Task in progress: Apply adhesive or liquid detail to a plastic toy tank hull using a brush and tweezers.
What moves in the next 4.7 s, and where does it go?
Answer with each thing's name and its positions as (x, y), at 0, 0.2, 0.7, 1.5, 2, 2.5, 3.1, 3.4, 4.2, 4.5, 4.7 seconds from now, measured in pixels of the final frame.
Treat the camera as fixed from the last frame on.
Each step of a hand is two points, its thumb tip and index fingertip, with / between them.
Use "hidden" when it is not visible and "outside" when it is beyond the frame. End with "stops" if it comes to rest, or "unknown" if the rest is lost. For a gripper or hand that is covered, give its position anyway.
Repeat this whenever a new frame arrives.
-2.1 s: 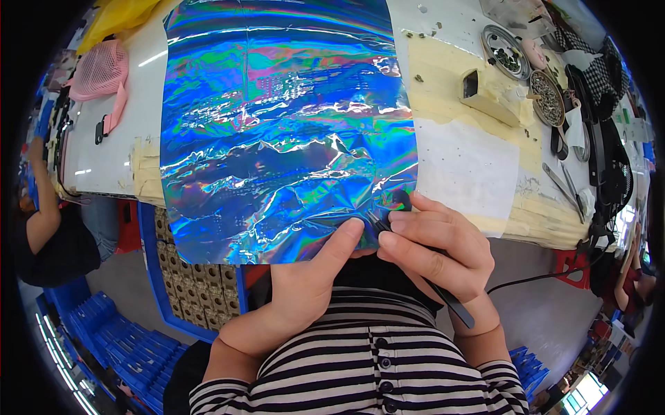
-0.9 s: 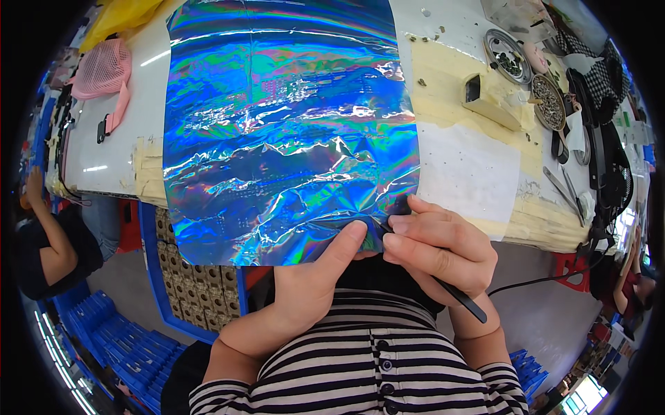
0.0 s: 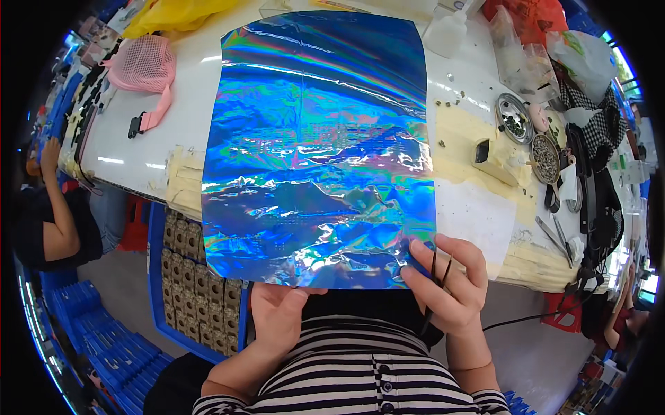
blue holographic foil sheet: (320, 154) (310, 161) (322, 174) (332, 179) (329, 178) (331, 193) (346, 173) (345, 174) (333, 191) (332, 196) (335, 205)
black tweezers: (435, 290) (432, 300) (427, 316) (434, 273) (424, 303) (425, 303) (422, 316) (424, 320) (464, 320) (451, 322) (435, 337)
left hand: (300, 290)/(297, 254) (303, 299)/(303, 252) (342, 301)/(345, 264) (254, 238)/(314, 217) (282, 250)/(297, 223) (280, 374)/(298, 324) (345, 209)/(356, 154) (346, 209)/(357, 156) (305, 344)/(303, 318) (360, 309)/(366, 277) (363, 309)/(369, 281)
right hand: (411, 270)/(408, 267) (405, 276)/(399, 278) (406, 298)/(400, 299) (366, 262)/(412, 244) (379, 293)/(410, 284) (384, 290)/(413, 286) (391, 298)/(411, 310) (396, 301)/(416, 316) (429, 356)/(453, 305) (431, 386)/(430, 320) (416, 391)/(413, 324)

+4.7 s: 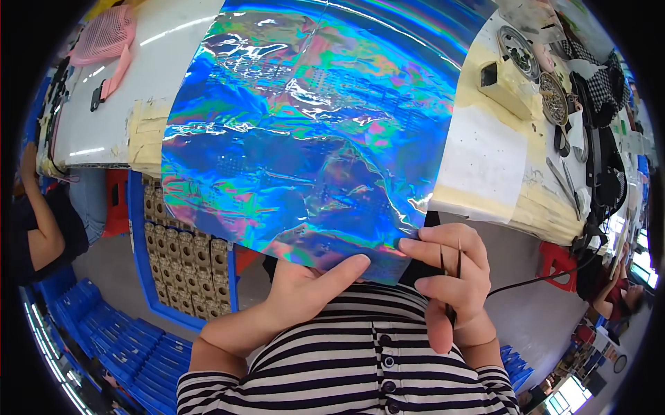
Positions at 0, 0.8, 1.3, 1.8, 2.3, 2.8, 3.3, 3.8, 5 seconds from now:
blue holographic foil sheet: (317, 127) (313, 128) (313, 128) (314, 128) (314, 128) (314, 129) (314, 127) (299, 115) (205, 52)
black tweezers: (451, 294) (414, 295) (414, 295) (414, 294) (414, 292) (413, 291) (424, 299) (495, 280) (463, 303)
right hand: (431, 362)/(424, 278) (379, 299)/(390, 277) (379, 299)/(387, 276) unknown

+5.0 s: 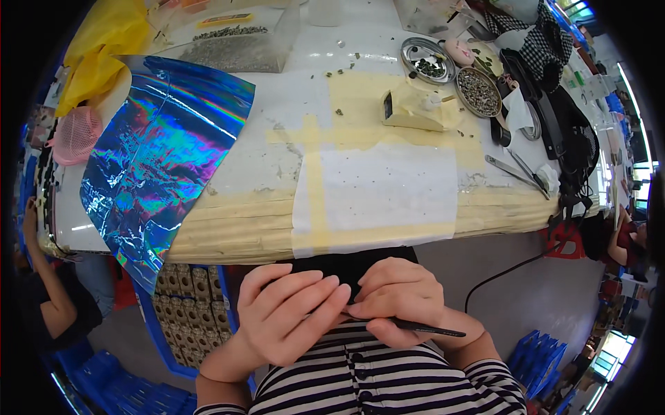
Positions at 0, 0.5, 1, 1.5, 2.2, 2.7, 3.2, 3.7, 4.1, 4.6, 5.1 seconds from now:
black tweezers: (407, 325) (466, 281) (470, 278) (478, 270) (477, 294) (422, 301) (479, 302) (492, 282) (475, 283) (462, 286) (451, 292)
camouflage toy tank hull: hidden hidden hidden hidden hidden (238, 335) (402, 292) (371, 269) (365, 267) (186, 291) (204, 253)
left hand: (341, 312)/(336, 291) (355, 321)/(334, 296) (364, 310)/(342, 298) (204, 271)/(204, 271) (209, 244)/(203, 239) (217, 338)/(222, 330) (359, 333)/(331, 195) (310, 244)/(371, 204) (314, 249)/(371, 201) (193, 294)/(178, 278) (215, 248)/(201, 242)
right hand: (360, 325)/(359, 309) (453, 278)/(438, 275) (475, 279)/(445, 261) (505, 290)/(465, 248) (495, 311)/(452, 264) (380, 345)/(395, 301) (403, 325)/(461, 289) (446, 272)/(473, 258) (433, 273)/(452, 259) (435, 268)/(447, 256) (415, 281)/(431, 269)

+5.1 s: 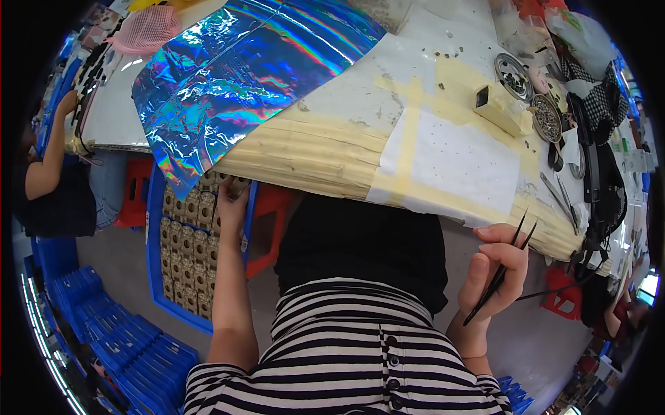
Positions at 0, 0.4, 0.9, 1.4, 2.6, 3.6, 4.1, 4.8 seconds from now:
black tweezers: (501, 272) (492, 267) (488, 267) (484, 272) (474, 263) (473, 264) (471, 259) (467, 261)
camouflage toy tank hull: hidden hidden (219, 186) (250, 197) (241, 217) (240, 215) (240, 215) (225, 219)
camouflage toy tank hull: hidden hidden hidden hidden (223, 213) (223, 213) (223, 213) (203, 208)
left hand: (246, 189)/(233, 180) (228, 181)/(219, 175) (226, 196)/(219, 188) (251, 216)/(245, 208) (239, 225)/(229, 227) (237, 221)/(229, 223) (226, 224)/(221, 221) (232, 232)/(225, 231)
right hand: (474, 252)/(486, 247) (460, 247)/(474, 244) (455, 248)/(472, 243) (449, 251)/(465, 247) (436, 248)/(456, 241) (437, 250)/(455, 242) (433, 246)/(452, 239) (430, 248)/(447, 241)

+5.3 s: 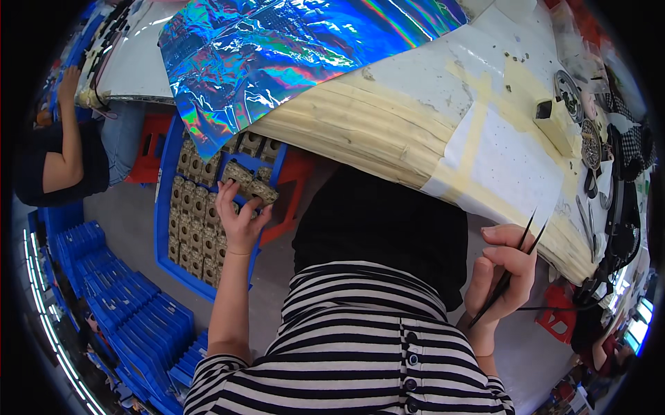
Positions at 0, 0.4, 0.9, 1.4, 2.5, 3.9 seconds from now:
black tweezers: (509, 275) (508, 276) (511, 275) (488, 283) (601, 224) (586, 237)
camouflage toy tank hull: (238, 175) (237, 174) (243, 176) (287, 213) (491, 145) (520, 153)
thin glue applicator stick: hidden hidden hidden hidden (593, 137) (562, 194)
left hand: (267, 204)/(257, 201) (243, 185)/(234, 184) (242, 187)/(235, 184) (265, 231)/(258, 219) (445, 97)/(500, 111) (489, 105)/(519, 124)
right hand: (473, 254)/(491, 249) (474, 253)/(492, 250) (475, 252)/(493, 250) (433, 294)/(469, 274) (597, 174)/(606, 170) (564, 195)/(573, 192)

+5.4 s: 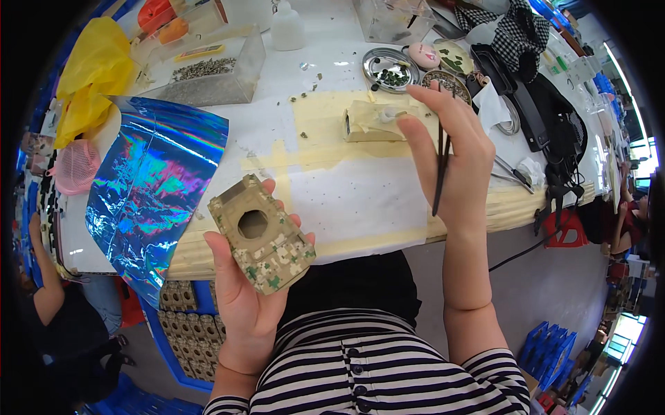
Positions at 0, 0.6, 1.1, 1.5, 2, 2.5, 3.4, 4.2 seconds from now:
black tweezers: (444, 154) (441, 202) (438, 196) (436, 198) (436, 199) (436, 199) (458, 205) (402, 207)
camouflage toy tank hull: (261, 233) (269, 245) (269, 245) (269, 244) (270, 243) (271, 242) (284, 225) (288, 219)
left hand: (195, 238)/(253, 187) (196, 246)/(270, 193) unknown
right hand: (407, 117)/(420, 99) (400, 204)/(399, 187) (402, 195)/(396, 190) (400, 196)/(395, 191) (400, 196)/(395, 191) (403, 195)/(396, 193) (421, 207)/(411, 200) (341, 232)/(330, 223)

